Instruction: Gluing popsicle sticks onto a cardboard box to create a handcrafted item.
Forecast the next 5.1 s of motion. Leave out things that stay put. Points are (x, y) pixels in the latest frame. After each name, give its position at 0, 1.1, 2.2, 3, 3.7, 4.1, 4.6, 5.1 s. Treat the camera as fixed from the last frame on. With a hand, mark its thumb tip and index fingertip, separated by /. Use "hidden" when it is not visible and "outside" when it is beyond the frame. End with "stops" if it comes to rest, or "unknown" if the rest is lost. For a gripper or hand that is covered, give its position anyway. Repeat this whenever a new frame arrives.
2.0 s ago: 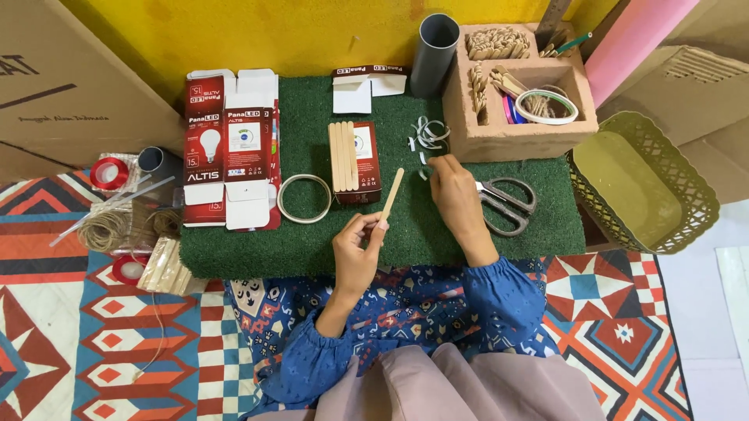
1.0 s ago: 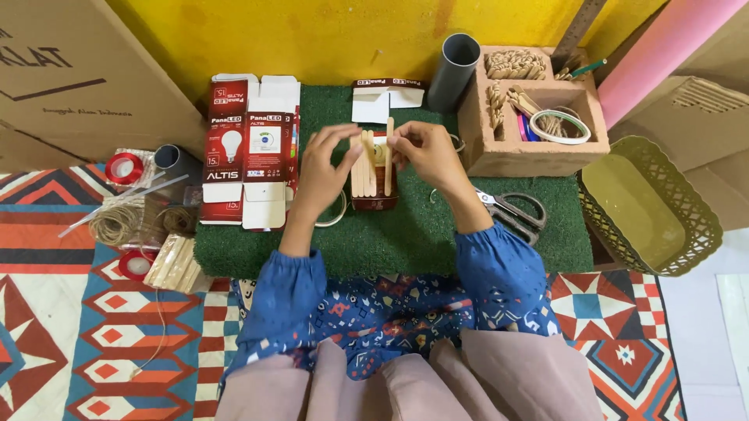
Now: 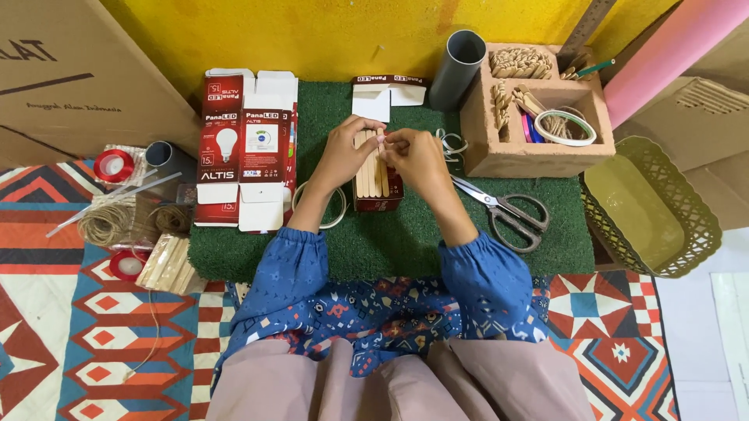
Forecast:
wooden popsicle stick: (383, 165) (384, 172) (383, 173) (382, 174) (382, 173) (382, 173) (382, 177) (380, 184)
left hand: (381, 140)/(383, 129) (384, 148)/(386, 136) (382, 148)/(385, 137) (383, 150)/(385, 129) (381, 150)/(387, 140) (381, 151)/(387, 139) (381, 150)/(386, 138) (378, 157)/(381, 144)
right hand: (391, 155)/(388, 142) (390, 195)/(382, 184) (384, 203)/(382, 184) (384, 205)/(379, 189) (381, 206)/(381, 190) (378, 208)/(380, 192) (379, 215)/(386, 185) (374, 226)/(385, 193)

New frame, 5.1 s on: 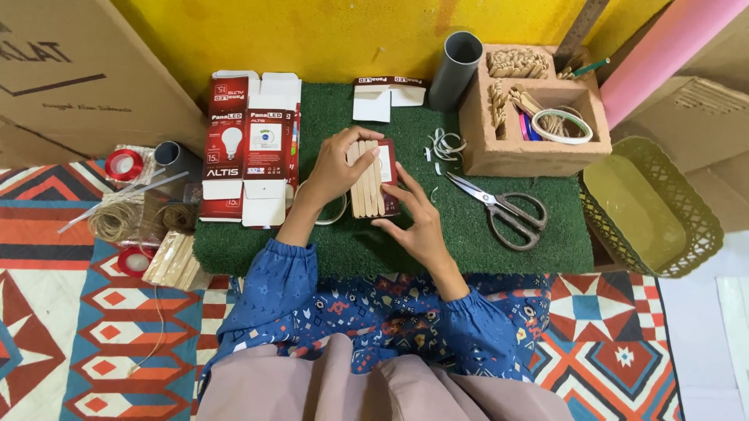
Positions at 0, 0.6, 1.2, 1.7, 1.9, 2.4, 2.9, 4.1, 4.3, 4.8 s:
red cardboard box covered with popsicle sticks: (373, 178) (372, 186) (391, 181) (410, 174) stops
wooden popsicle stick: (378, 178) (379, 187) (398, 187) (414, 167) (419, 171) stops
thin white tape roll: (322, 202) (322, 202) (322, 202) (328, 193) (340, 196) (371, 202) (364, 195) (353, 188) (354, 179) (350, 175)
left hand: (376, 152)/(379, 139) (380, 181)/(382, 141) (323, 178)/(322, 155) (344, 209)/(340, 207) (352, 206)/(346, 205) (382, 211)/(383, 193) (368, 195)/(372, 197) (359, 189)/(358, 182) (361, 183)/(362, 177) (360, 181)/(361, 175)
right hand: (372, 219)/(383, 186) (380, 212)/(387, 180) (400, 161)/(398, 150) (419, 138)/(415, 129) (412, 158)/(410, 147) (392, 206)/(394, 205) (471, 143)/(471, 134) (521, 95)/(522, 90) (516, 93)/(513, 88) (547, 48)/(552, 45)

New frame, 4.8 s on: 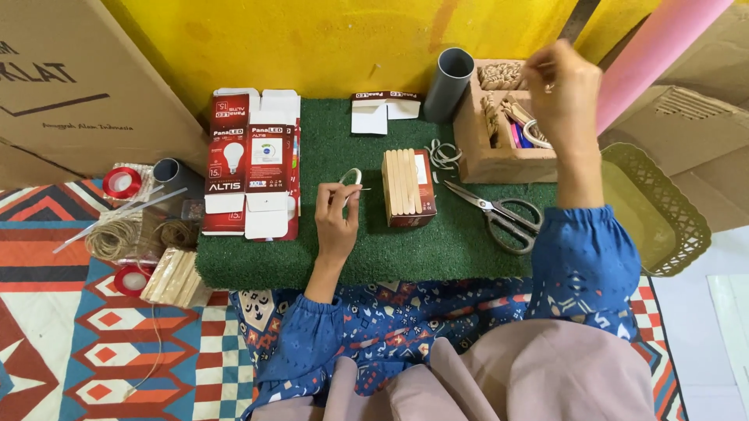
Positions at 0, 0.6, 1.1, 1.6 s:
red cardboard box covered with popsicle sticks: (408, 187) (409, 185) (377, 179) (378, 185)
wooden popsicle stick: (414, 181) (416, 180) (383, 173) (383, 179)
thin white tape roll: (349, 186) (335, 184) (327, 183) (347, 217)
left hand: (358, 193)/(359, 186) (337, 187)/(346, 186) (330, 188)/(336, 185) (345, 224)/(353, 222)
right hand: (528, 65)/(532, 62) (433, 194)/(433, 187) (392, 189)/(400, 182) (432, 197)/(433, 184)

